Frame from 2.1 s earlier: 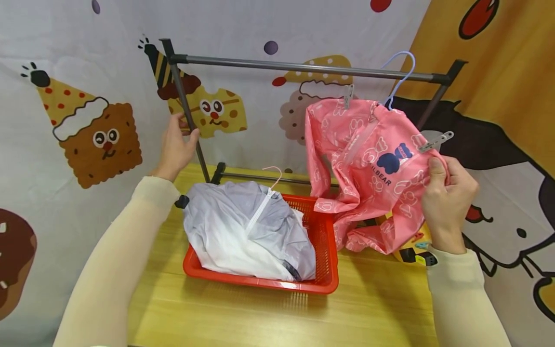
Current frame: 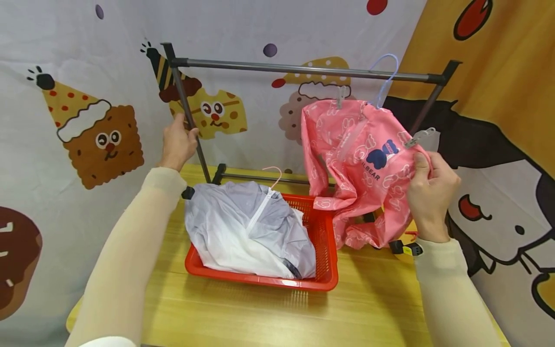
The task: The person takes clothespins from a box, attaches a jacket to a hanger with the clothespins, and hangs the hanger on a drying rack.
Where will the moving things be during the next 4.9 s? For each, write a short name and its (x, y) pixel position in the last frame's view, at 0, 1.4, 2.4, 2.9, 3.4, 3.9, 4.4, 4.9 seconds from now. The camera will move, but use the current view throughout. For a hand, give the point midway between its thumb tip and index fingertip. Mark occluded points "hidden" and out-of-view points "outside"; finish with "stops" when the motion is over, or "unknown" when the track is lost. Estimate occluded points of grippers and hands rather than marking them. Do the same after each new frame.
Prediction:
pink jacket clipped to a blue hanger: (362, 168) (349, 169) stops
right hand: (418, 151) (402, 153) (396, 163) (399, 166) (403, 173) (405, 179) (399, 183) (380, 190)

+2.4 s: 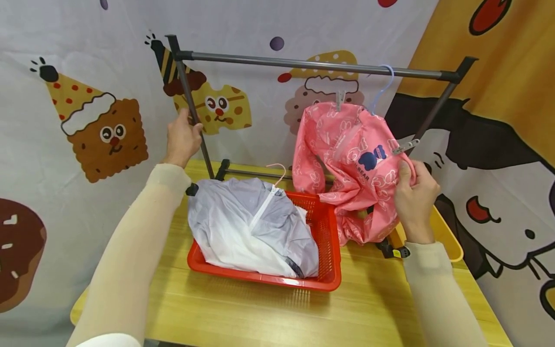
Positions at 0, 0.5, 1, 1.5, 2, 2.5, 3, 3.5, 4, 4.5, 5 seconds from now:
left hand: (198, 119) (199, 118) (198, 118) (199, 118) (198, 118) (199, 127) (199, 147) (228, 176) (228, 185) stops
right hand: (404, 161) (407, 164) (412, 171) (414, 177) (408, 181) (388, 188) (355, 194) (333, 201) (322, 206) (317, 206) (314, 207)

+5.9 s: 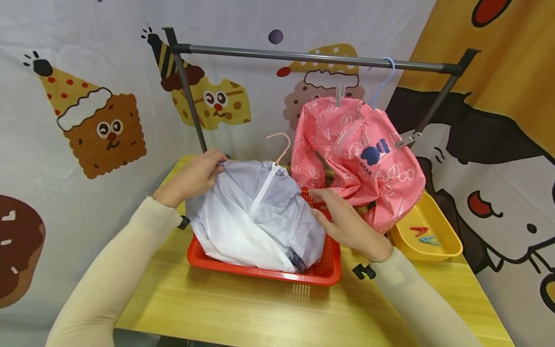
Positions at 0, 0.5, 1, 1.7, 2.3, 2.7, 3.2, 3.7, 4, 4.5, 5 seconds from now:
grey and white jacket on a pink hanger: (254, 214) (258, 208) (263, 202) (270, 199) (273, 199) (275, 197) (278, 196) (278, 196) (278, 196) (279, 197) (277, 201)
left hand: (226, 167) (222, 159) (226, 150) (233, 144) (234, 146) (232, 143) (222, 143) (216, 151) (216, 151) (219, 144) (228, 157)
right hand: (313, 203) (314, 199) (327, 189) (337, 183) (342, 182) (345, 181) (348, 181) (349, 180) (350, 179) (354, 179) (353, 183)

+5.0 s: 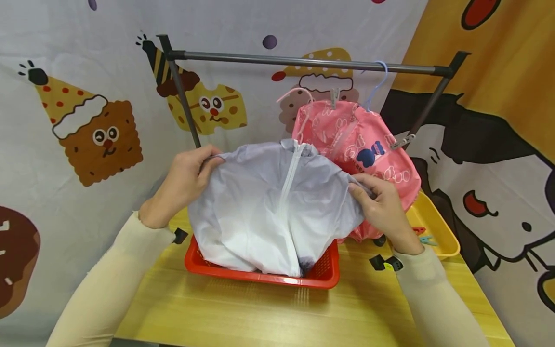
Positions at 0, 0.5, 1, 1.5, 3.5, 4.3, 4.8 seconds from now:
grey and white jacket on a pink hanger: (274, 204) (272, 207) (268, 208) (266, 208) (265, 213) stops
red clothespin: (419, 230) (419, 230) (419, 230) (419, 230) (414, 224) (411, 219) (419, 211)
left hand: (224, 161) (221, 164) (212, 166) (208, 169) (208, 176) (210, 177) (212, 178)
right hand: (349, 185) (355, 190) (405, 183) (438, 187) (411, 232) (410, 218) (422, 207)

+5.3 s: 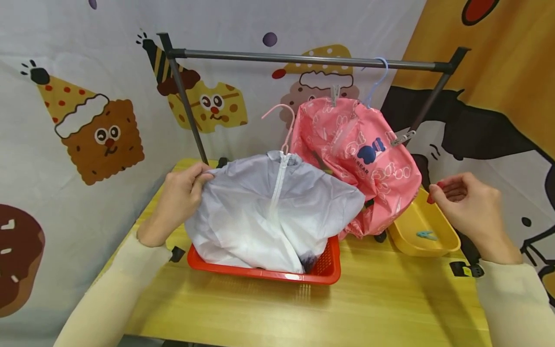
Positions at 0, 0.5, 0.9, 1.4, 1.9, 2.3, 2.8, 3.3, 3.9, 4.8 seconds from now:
red clothespin: (432, 196) (427, 182) (412, 175) (372, 175) (327, 175) (295, 173) (265, 162) (241, 160) (233, 169) (235, 171)
right hand: (441, 188) (440, 174) (422, 169) (378, 174) (335, 173) (302, 170) (266, 158) (240, 155) (230, 162) (231, 165)

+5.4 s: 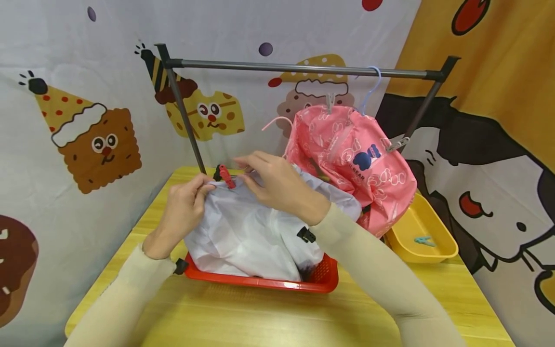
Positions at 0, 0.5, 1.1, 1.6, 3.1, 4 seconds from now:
right hand: (237, 170) (252, 179) (277, 189) (299, 200) (388, 177) (420, 170)

